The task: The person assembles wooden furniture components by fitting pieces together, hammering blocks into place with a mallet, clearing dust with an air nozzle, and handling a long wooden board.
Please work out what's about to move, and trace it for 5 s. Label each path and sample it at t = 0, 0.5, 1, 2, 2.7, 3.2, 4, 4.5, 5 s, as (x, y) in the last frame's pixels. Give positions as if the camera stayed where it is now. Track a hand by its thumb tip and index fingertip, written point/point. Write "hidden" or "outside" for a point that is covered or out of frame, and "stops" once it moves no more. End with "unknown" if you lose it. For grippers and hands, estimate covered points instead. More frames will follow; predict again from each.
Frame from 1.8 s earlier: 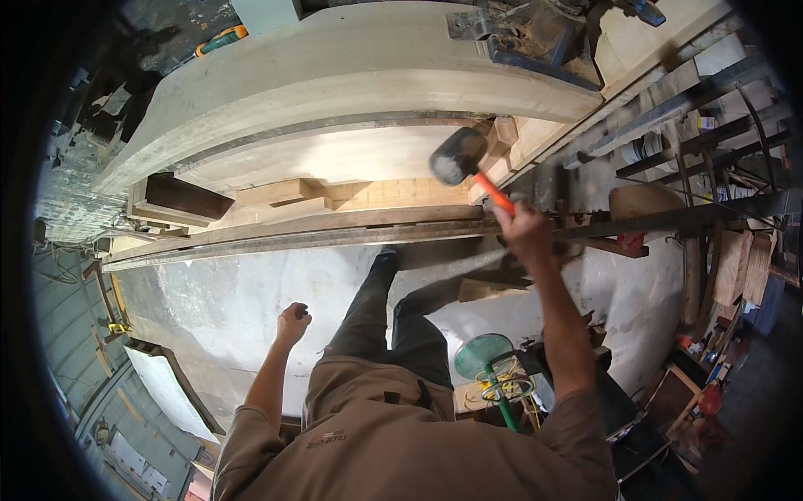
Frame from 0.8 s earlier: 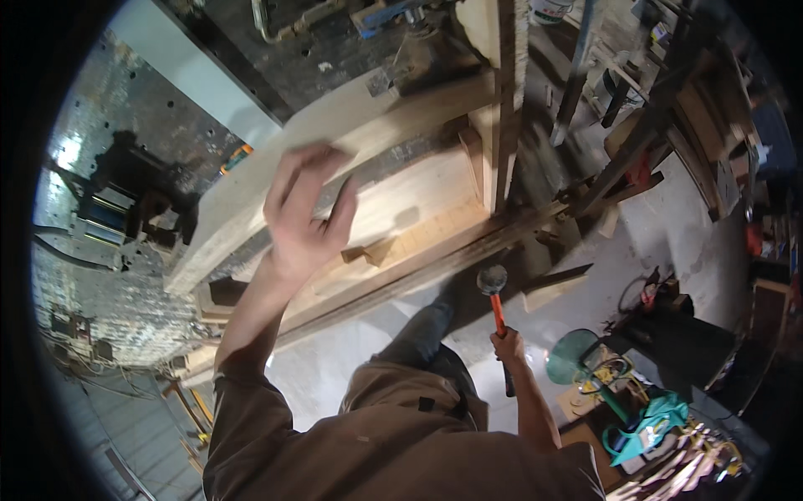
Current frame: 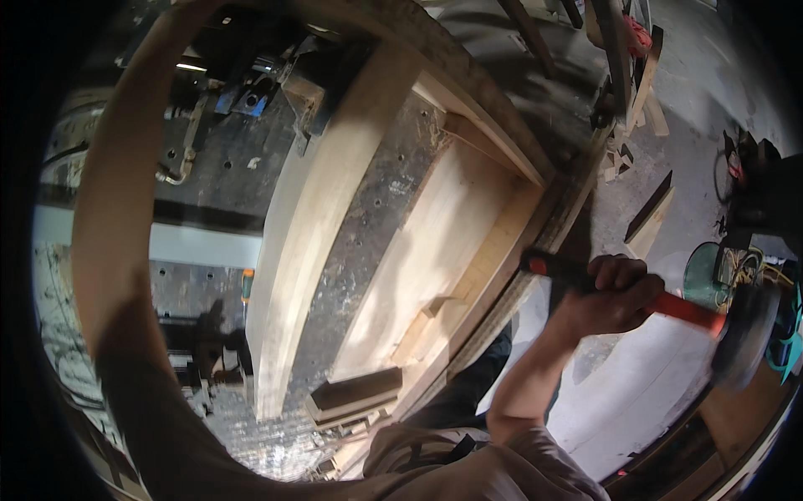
rubber mallet with orange handle: (690, 313) (557, 241) (526, 248) (572, 451) (601, 460) (645, 469) (642, 407) (624, 408) (671, 420)
narrow wooden strip: hidden hidden (688, 370) (688, 370) (688, 370) (688, 370) (688, 370) (685, 373) (679, 388)
right hand: (654, 274)/(628, 278) (521, 245)/(513, 257) (486, 252)/(488, 255) (562, 454)/(559, 458) (583, 472)/(581, 470) (622, 488)/(629, 481) (684, 418)/(679, 415) (702, 359)/(697, 359) (692, 399)/(687, 396)

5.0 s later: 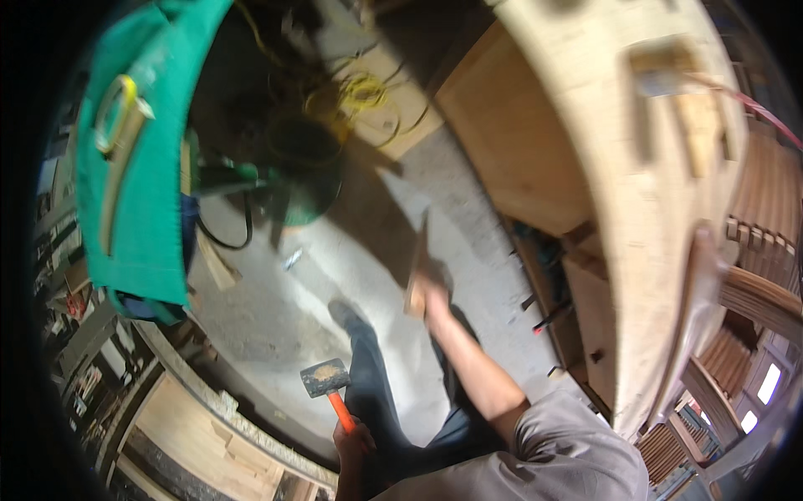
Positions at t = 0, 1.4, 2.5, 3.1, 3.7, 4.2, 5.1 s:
rubber mallet with orange handle: (336, 401) (656, 164) stops
narrow wooden strip: (418, 266) (476, 383) (383, 400) (371, 401) (374, 405) (383, 404) (340, 410)
left hand: (364, 424)/(359, 420) (486, 412)/(474, 383) (262, 451)/(269, 428) (330, 469)/(296, 432) (262, 460)/(276, 429) (314, 454)/(298, 425) (464, 466)/(431, 441)
right hand: (420, 276)/(419, 275) (569, 441)/(534, 433) (540, 424)/(512, 410) (528, 421)/(538, 405) (511, 426)/(523, 395) (525, 414)/(525, 393) (514, 462)/(507, 435)

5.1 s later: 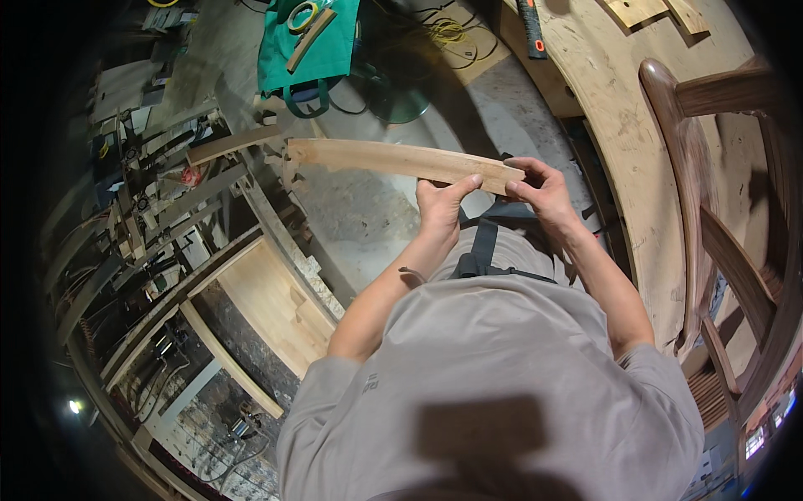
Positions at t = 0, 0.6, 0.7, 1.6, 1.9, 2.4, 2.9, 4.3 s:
narrow wooden strip: (408, 160) (402, 192) (395, 191) (316, 239) (275, 245) (246, 244) (249, 248) (316, 171)
left hand: (475, 177)/(457, 162) (338, 201)/(335, 198) (316, 211)/(317, 207) (357, 262)/(359, 255) (323, 286)/(330, 280) (296, 296)/(299, 291) (269, 307)/(275, 297) (377, 275)/(380, 273)
right hand: (511, 182)/(507, 164) (520, 180)/(514, 167) (506, 179)/(501, 160) (263, 276)/(244, 253) (228, 242)/(226, 219) (205, 201)/(213, 200) (230, 187)/(230, 190) (297, 155)/(302, 147)

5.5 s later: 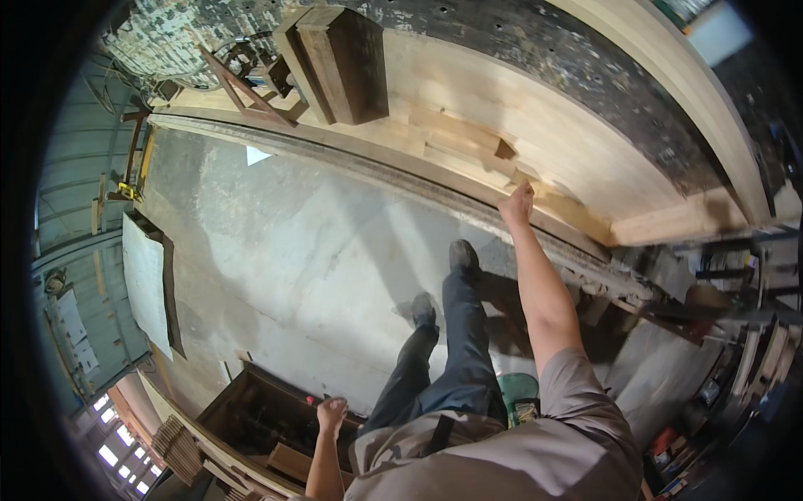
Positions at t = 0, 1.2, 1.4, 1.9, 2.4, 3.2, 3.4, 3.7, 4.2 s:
wide wooden block: (460, 132) (423, 232) (371, 263) (272, 238) stops
narrow wooden block: (470, 159) (444, 213) (391, 250) (246, 261) stops
wide pale wooden board: (533, 125) (533, 125) (533, 125) (514, 116) (499, 162) (359, 283) (300, 279) (227, 235) (233, 178)
left hand: (344, 402)/(345, 400) (352, 353)/(354, 349) (317, 345)/(321, 341) (291, 377)/(294, 376) (316, 339)/(318, 334) (266, 347)/(270, 337) (237, 353)/(242, 343) (253, 371)/(254, 366) (259, 383)/(263, 383)
right hand: (498, 196)/(524, 178) (435, 242)/(451, 208) (365, 270)/(383, 246) (509, 100)/(527, 74) (537, 157)/(540, 134) (372, 323)/(382, 310) (310, 322)/(314, 308) (242, 265)/(243, 248) (232, 176)/(236, 168)

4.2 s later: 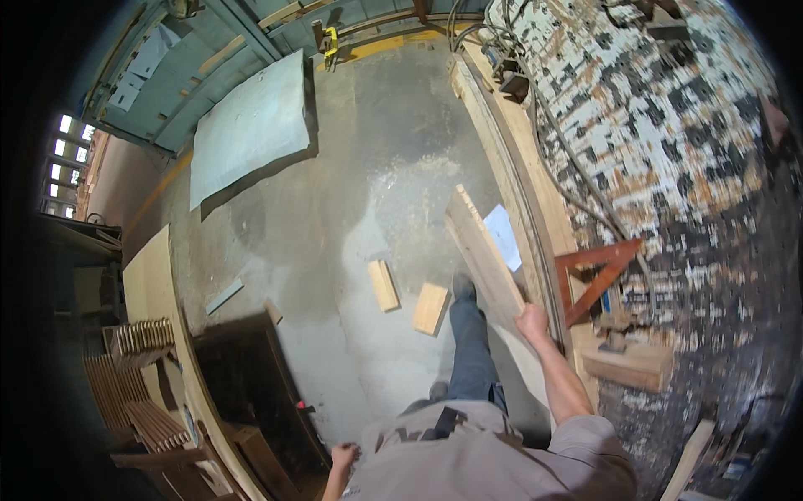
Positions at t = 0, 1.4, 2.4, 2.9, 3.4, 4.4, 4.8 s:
wide pale wooden board: (496, 286) (431, 186) stops
left hand: (358, 446)/(357, 443) (318, 399)/(320, 397) (324, 402)/(327, 403) (216, 241)/(218, 238) (173, 231)/(172, 230) (131, 230)/(130, 229) (127, 237)/(126, 237)
right hand: (518, 314)/(525, 312) (536, 363)/(535, 365) (474, 302)/(474, 305) (365, 210)/(371, 213) (287, 136)/(291, 137) (194, 158)/(195, 160) (162, 172)/(165, 172)

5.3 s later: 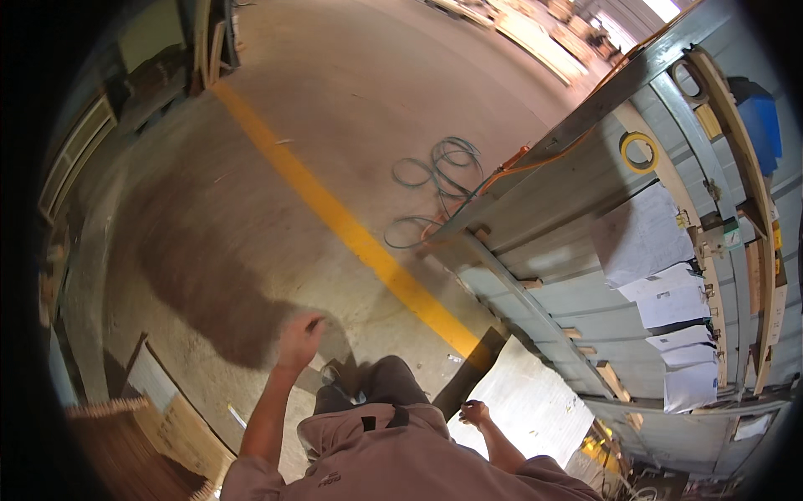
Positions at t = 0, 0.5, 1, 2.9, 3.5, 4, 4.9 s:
orange air blow gun with hose: (512, 162) (512, 162) (522, 166) (530, 99) (482, 299) (499, 498) outside
left hand: (321, 323)/(322, 315) (486, 173)/(491, 163) (508, 165)/(514, 163) (527, 100)/(531, 114) (460, 272)/(486, 289) (462, 447)/(496, 457) outside
right hand: (462, 406)/(462, 406) (459, 347)/(455, 348) (369, 387)/(367, 391) (322, 331)/(321, 339) (450, 281)/(472, 308) (498, 486)/(500, 486) outside

